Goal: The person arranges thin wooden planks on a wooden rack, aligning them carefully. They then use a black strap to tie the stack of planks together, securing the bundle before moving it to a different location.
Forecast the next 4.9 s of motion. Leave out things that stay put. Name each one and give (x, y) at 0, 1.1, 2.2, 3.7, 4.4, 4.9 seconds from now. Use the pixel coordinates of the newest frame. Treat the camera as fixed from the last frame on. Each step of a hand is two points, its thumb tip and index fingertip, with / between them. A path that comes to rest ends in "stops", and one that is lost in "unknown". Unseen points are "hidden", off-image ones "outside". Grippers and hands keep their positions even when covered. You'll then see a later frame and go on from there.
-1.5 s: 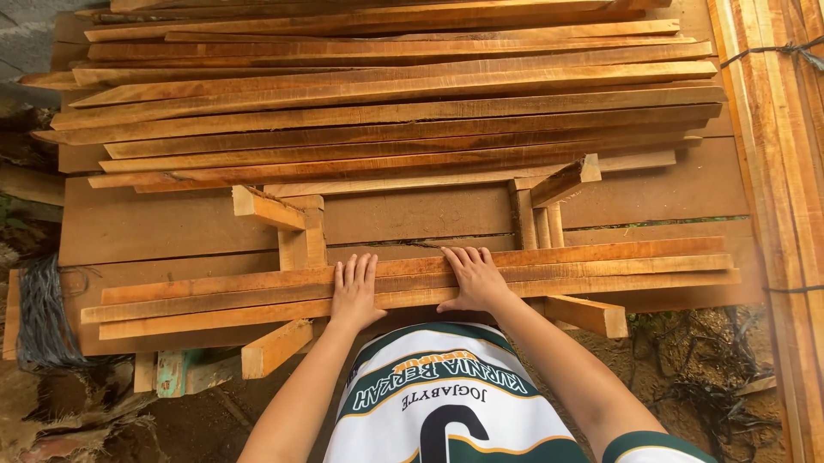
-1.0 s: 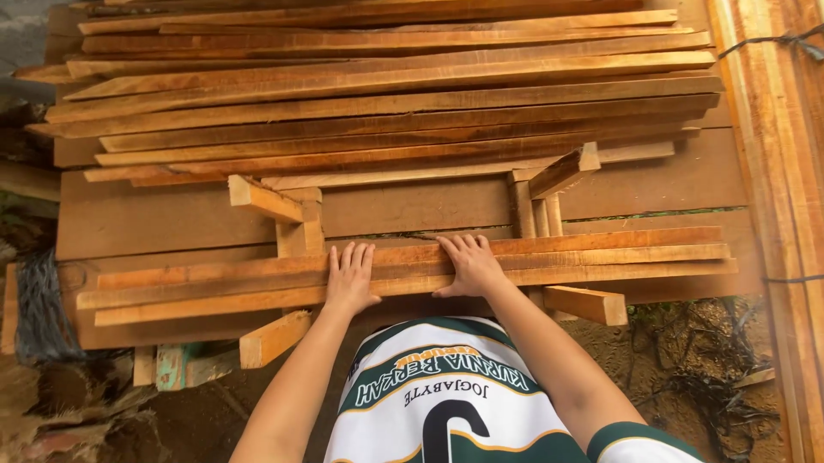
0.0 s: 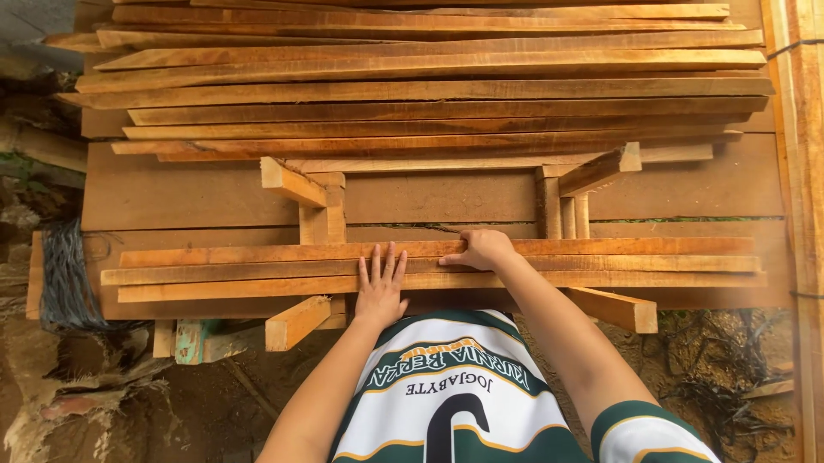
long thin wooden plank: (418, 66) (418, 66) (418, 66) (418, 66) (418, 66) (429, 89)
left hand: (405, 302)/(404, 252) (404, 302)/(405, 253) (414, 290)/(397, 241) (389, 159)/(381, 178) (413, 91)/(403, 88) (396, 107)/(392, 83)
right hand: (439, 263)/(465, 248) (456, 267)/(474, 246) (453, 284)/(468, 238) (502, 143)/(493, 177) (500, 76)/(516, 59) (498, 105)/(512, 72)

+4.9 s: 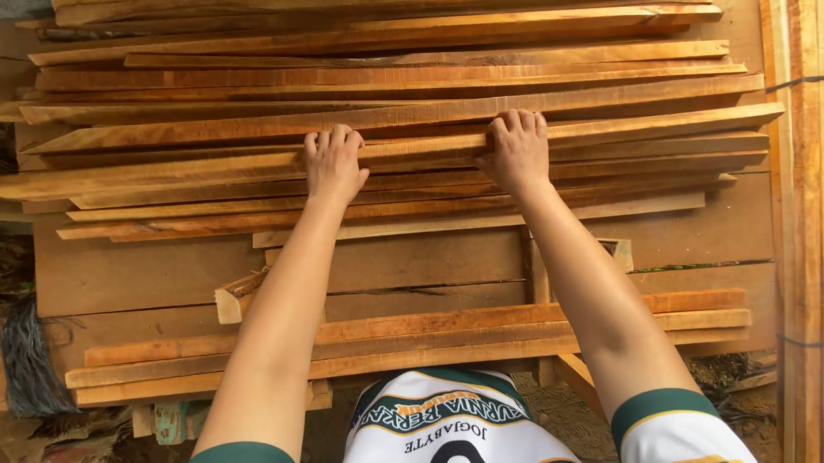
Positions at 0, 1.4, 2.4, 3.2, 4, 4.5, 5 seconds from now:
long thin wooden plank: (399, 150) (403, 294) (418, 322) (424, 379) (424, 375) (426, 373) (429, 379)
left hand: (362, 173)/(356, 148) (396, 308)/(394, 287) (399, 328)/(386, 308) (392, 391)/(392, 368) (388, 388)/(391, 366) (386, 387)/(391, 364) (395, 398)/(385, 372)
right hand: (479, 166)/(495, 130) (468, 300)/(473, 275) (457, 326)/(469, 309) (472, 388)/(476, 367) (473, 384)/(475, 364) (473, 380)/(472, 362) (473, 386)/(475, 368)

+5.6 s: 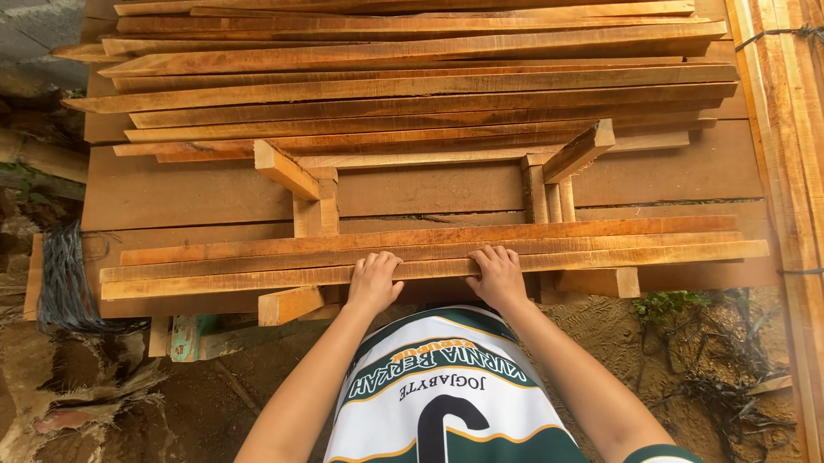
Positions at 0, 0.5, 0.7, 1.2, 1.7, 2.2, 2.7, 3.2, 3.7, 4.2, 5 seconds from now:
thin wooden plank with pointed tip: (403, 86) (403, 86) (403, 86) (403, 86) (403, 86) (403, 86) (403, 86) (403, 86) (403, 86) (403, 86) (430, 100)
left hand: (401, 286)/(399, 265) (406, 286)/(400, 265) (404, 286)/(399, 266) (428, 247)/(402, 233) (426, 250)/(403, 233) (408, 285)/(401, 268) (401, 289)/(404, 268) (403, 286)/(408, 265) (405, 283)/(406, 266) (415, 167)/(404, 156) (373, 125)/(369, 103)
right hand: (470, 279)/(471, 259) (454, 281)/(470, 260) (455, 282)/(467, 261) (460, 278)/(467, 259) (467, 277)/(472, 254) (455, 283)/(459, 263) (461, 285)/(459, 261) (431, 236)/(446, 234) (424, 244)/(449, 236) (446, 145)/(457, 122) (470, 107)/(485, 86)

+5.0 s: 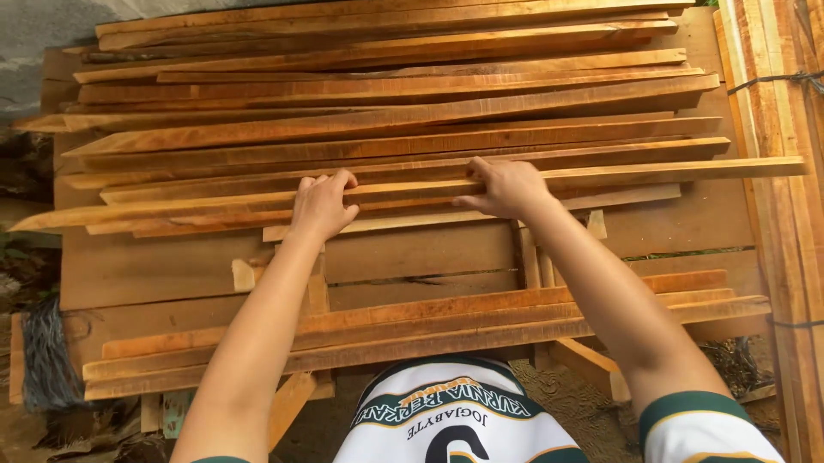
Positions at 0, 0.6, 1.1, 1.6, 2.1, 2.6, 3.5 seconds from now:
thin wooden plank with pointed tip: (415, 189) (416, 330) (433, 339) (430, 354) (428, 356) stops
left hand: (354, 211)/(349, 188) (383, 343)/(385, 312) (395, 355)/(391, 333) (397, 370)/(390, 345) (398, 371)/(387, 345) (397, 379)/(383, 343) (395, 382)/(383, 336)
right hand: (458, 201)/(473, 173) (482, 351)/(491, 329) (457, 351)/(460, 332) (459, 362)/(462, 341) (461, 366)/(462, 345) (458, 363)/(461, 341) (448, 358)/(451, 339)

